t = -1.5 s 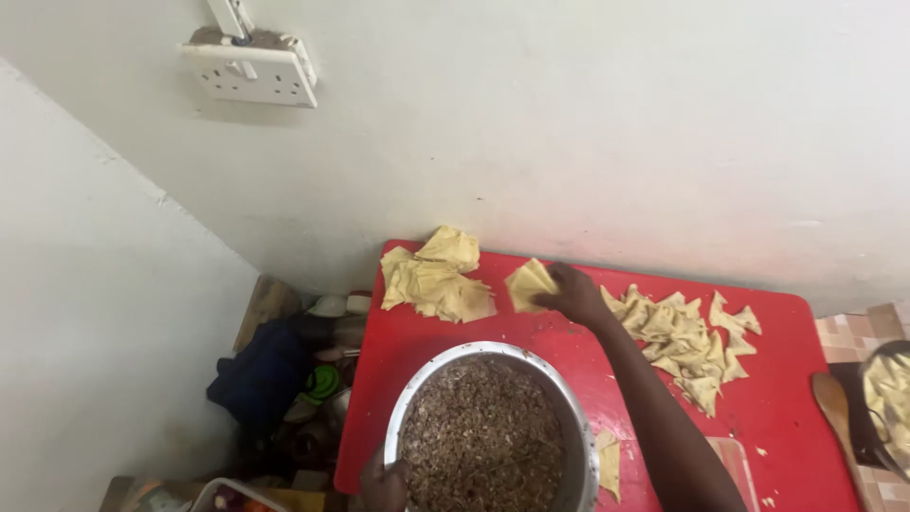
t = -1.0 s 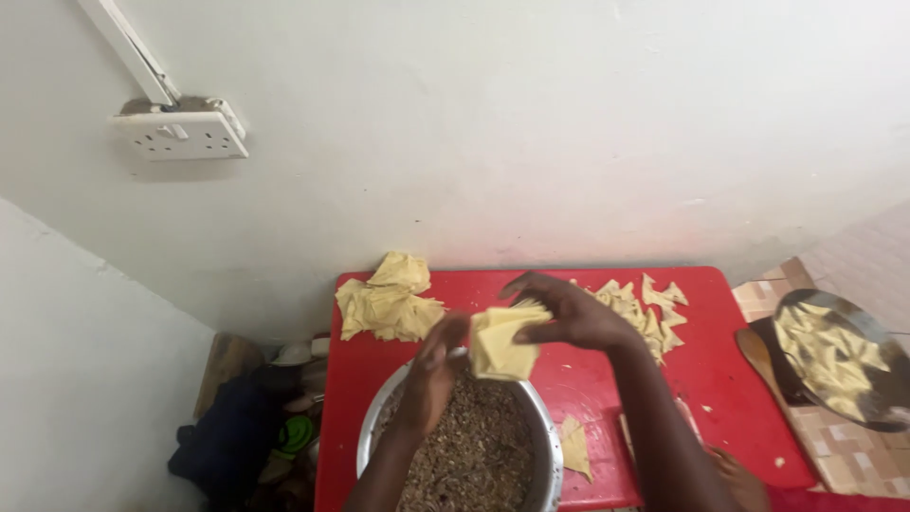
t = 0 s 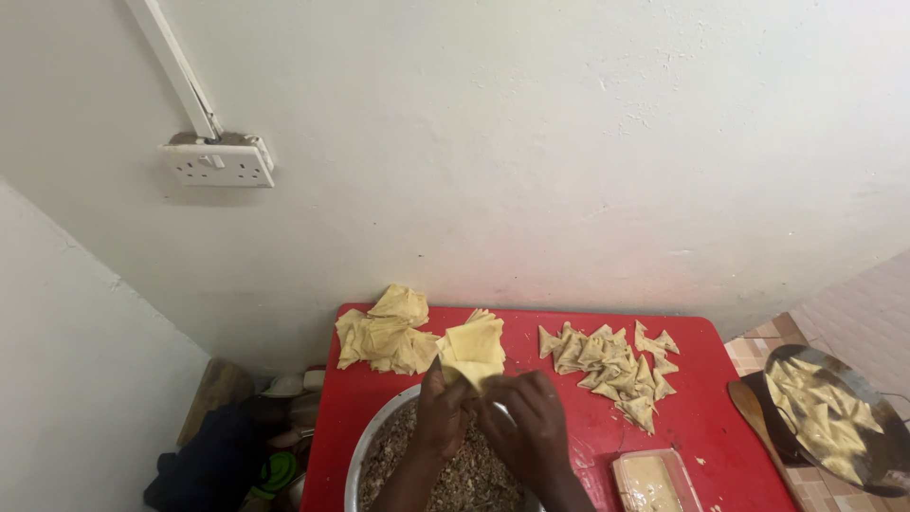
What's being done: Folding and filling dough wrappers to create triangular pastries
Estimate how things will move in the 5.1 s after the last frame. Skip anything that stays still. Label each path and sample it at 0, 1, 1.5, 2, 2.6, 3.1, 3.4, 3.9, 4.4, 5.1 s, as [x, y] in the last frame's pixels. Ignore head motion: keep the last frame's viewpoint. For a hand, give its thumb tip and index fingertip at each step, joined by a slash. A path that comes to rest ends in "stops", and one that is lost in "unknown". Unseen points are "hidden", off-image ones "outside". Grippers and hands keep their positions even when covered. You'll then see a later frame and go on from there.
stack of yellow dough wrappers: [472, 348] [465, 361] [462, 359] [464, 368] [457, 376] [456, 384] [447, 380] [442, 386] [450, 409] [433, 403]
left hand: [474, 382]/[448, 348] [466, 397]/[460, 363] [474, 392]/[473, 357] [473, 407]/[474, 346] [474, 398]/[466, 344] [477, 417]/[472, 354] [469, 403]/[464, 349] [461, 401]/[464, 363] [471, 431]/[473, 373] [467, 428]/[464, 353]
right hand: [476, 398]/[483, 396] [495, 394]/[499, 398] [507, 383]/[509, 364] [508, 366]/[509, 358] [502, 371]/[506, 355] [503, 370]/[501, 356] [495, 404]/[496, 411] [490, 427]/[493, 432] [502, 374]/[510, 385] [502, 370]/[502, 362]

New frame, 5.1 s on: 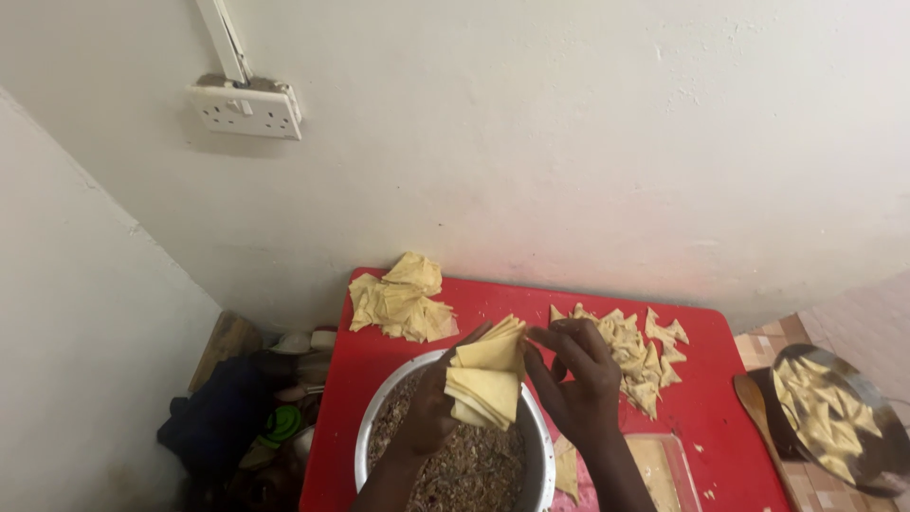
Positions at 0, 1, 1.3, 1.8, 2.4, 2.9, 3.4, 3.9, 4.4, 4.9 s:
stack of yellow dough wrappers: [486, 373] [480, 352] [476, 349] [482, 370] [576, 369] [563, 455] stops
stack of yellow dough wrappers: [395, 303] [395, 303] [395, 303] [395, 303] [395, 303] [395, 303] [395, 303] [395, 303] [389, 303] [436, 306]
left hand: [492, 400]/[490, 326] [477, 371]/[484, 319] [482, 382]/[476, 315] [468, 368]/[486, 322] [528, 384]/[514, 340] [384, 418]/[376, 405] [375, 425]/[370, 417] [319, 449]/[319, 446] [339, 429]/[341, 423] [388, 310]/[373, 286]
right hand: [529, 346]/[530, 338] [518, 338]/[514, 322] [510, 361]/[517, 371] [518, 378]/[517, 369] [575, 396]/[577, 381] [558, 482]/[573, 492] [460, 336]/[461, 310] [417, 305]/[421, 275] [401, 316]/[410, 306] [452, 311]/[441, 287]

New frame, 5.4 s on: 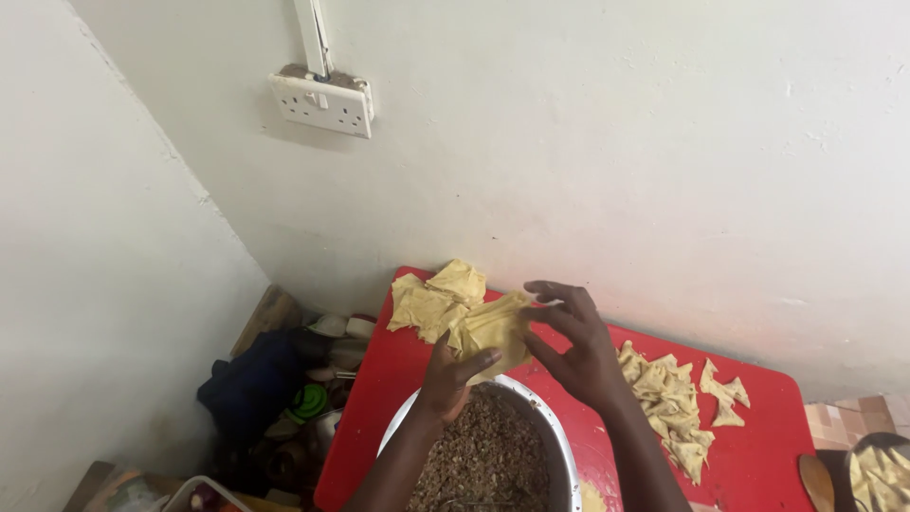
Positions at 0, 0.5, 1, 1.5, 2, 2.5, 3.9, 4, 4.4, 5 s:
stack of yellow dough wrappers: [492, 336] [491, 336] [494, 353] [494, 358] [501, 357] [502, 352] [497, 368] [498, 376] stops
left hand: [499, 352]/[483, 312] [496, 362]/[481, 326] [496, 376]/[481, 335] [498, 379]/[483, 332] [502, 384]/[486, 332] [507, 385]/[492, 328] [505, 393]/[501, 338] [509, 400]/[501, 341] [503, 404]/[496, 344] [507, 409]/[498, 346]
right hand: [525, 334]/[521, 314] [522, 375]/[532, 379] [528, 379]/[532, 387] [534, 375]/[540, 381] [538, 370]/[536, 354] [537, 352]/[535, 334] [535, 378]/[532, 378] [540, 364]/[531, 345] [538, 370]/[546, 383] [544, 374]/[549, 390]

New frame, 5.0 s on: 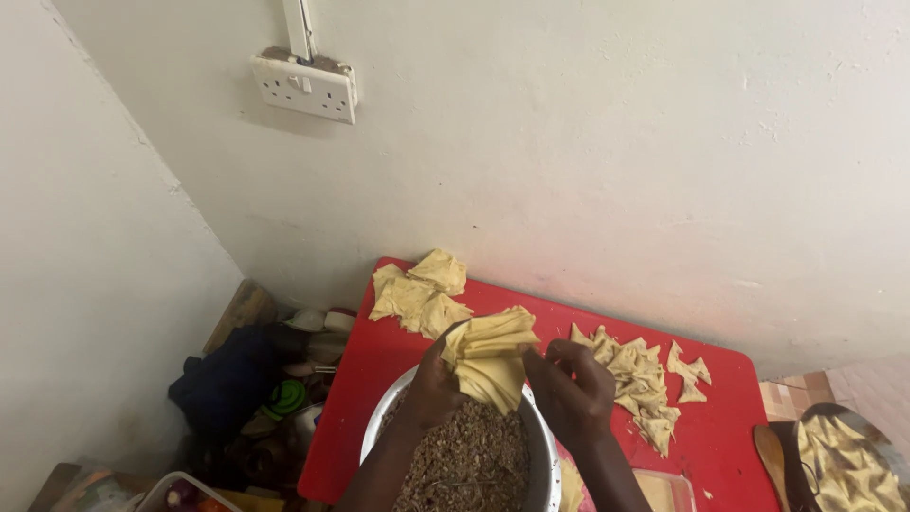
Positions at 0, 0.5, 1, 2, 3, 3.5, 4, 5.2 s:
stack of yellow dough wrappers: [491, 356] [475, 344] [481, 370] [473, 363] [476, 370] [474, 369] [477, 374] [471, 376]
left hand: [493, 385]/[483, 326] [484, 367]/[473, 317] [484, 381]/[485, 323] [460, 359]/[470, 312] [457, 369]/[472, 312] [474, 372]/[470, 310] [477, 377]/[473, 309] [480, 396]/[461, 301]
right hand: [529, 349]/[534, 364] [519, 381]/[516, 367] [529, 346]/[528, 341] [519, 373]/[510, 368] [521, 343]/[525, 351] [518, 352]/[513, 334] [518, 343]/[517, 338] [514, 363]/[511, 341]

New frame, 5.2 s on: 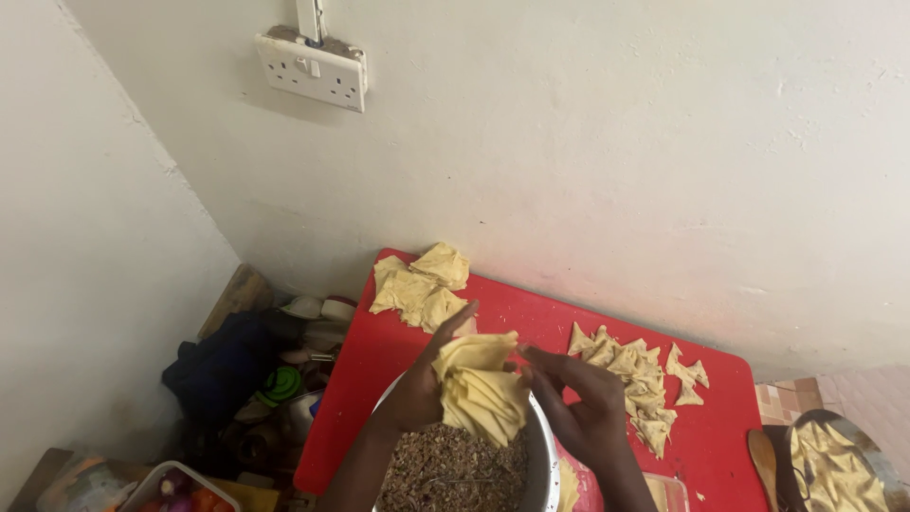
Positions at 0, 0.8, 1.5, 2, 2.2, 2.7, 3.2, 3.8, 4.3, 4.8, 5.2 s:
stack of yellow dough wrappers: [481, 384] [487, 403] [488, 424] [490, 431] [490, 428] [490, 418] [656, 385] [744, 419] [700, 407] [658, 435] [603, 470]
left hand: [489, 404]/[472, 305] [490, 413]/[482, 314] [487, 405]/[487, 324] [496, 427]/[492, 326] [498, 430]/[491, 325] [500, 423]/[492, 319] [562, 435]/[557, 399] [610, 411]/[601, 379] [392, 382]/[386, 372] [353, 410]/[352, 404] [302, 432]/[299, 430]
right hand: [525, 373]/[523, 350] [514, 381]/[519, 382] [524, 388]/[522, 391] [517, 386]/[517, 369] [517, 392]/[523, 392] [534, 397]/[526, 400] [588, 427]/[562, 415] [612, 451]/[608, 456] [580, 435]/[597, 433] [454, 301]/[463, 282] [444, 254]/[451, 263]

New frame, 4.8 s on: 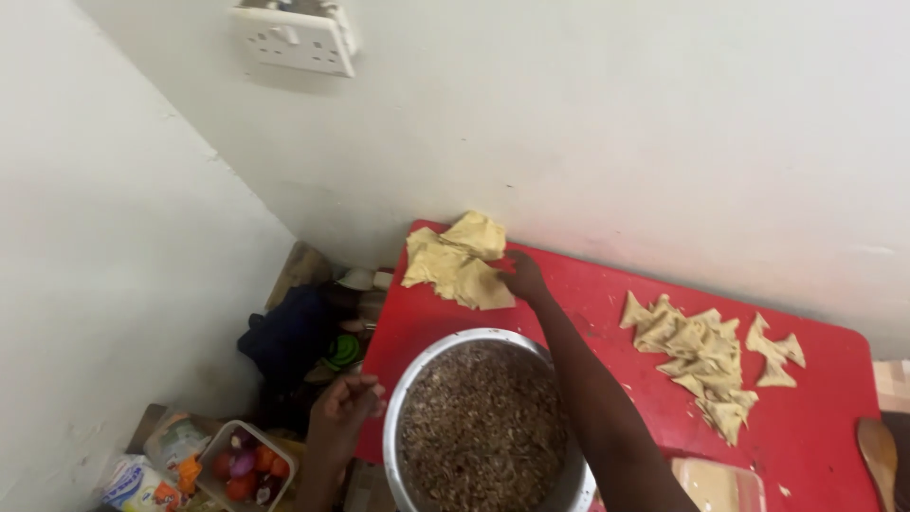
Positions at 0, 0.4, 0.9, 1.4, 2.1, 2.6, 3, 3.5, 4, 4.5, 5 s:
stack of yellow dough wrappers: [656, 457] [558, 507] stops
stack of yellow dough wrappers: [476, 235] [476, 230] [476, 233] [541, 250] [513, 350] [513, 377] [516, 367] [520, 368] [513, 353] [511, 369] [497, 362]
left hand: [376, 389]/[377, 382] [339, 405]/[338, 402] [339, 386]/[340, 382] [468, 341]/[460, 307] [521, 370]/[521, 324] [516, 400]/[518, 344] [519, 401]/[512, 335] [524, 402]/[512, 320] [528, 386]/[504, 318] [516, 412]/[494, 322] [517, 409]/[483, 318]
right hand: [495, 273]/[504, 252] [477, 224]/[488, 233] [464, 227]/[478, 232] [555, 242]/[537, 226] [533, 353]/[543, 312] [544, 348]/[547, 343] [548, 352]/[550, 332] [562, 357]/[556, 359] [560, 394]/[558, 387] [550, 403]/[545, 380] [521, 420]/[524, 419]

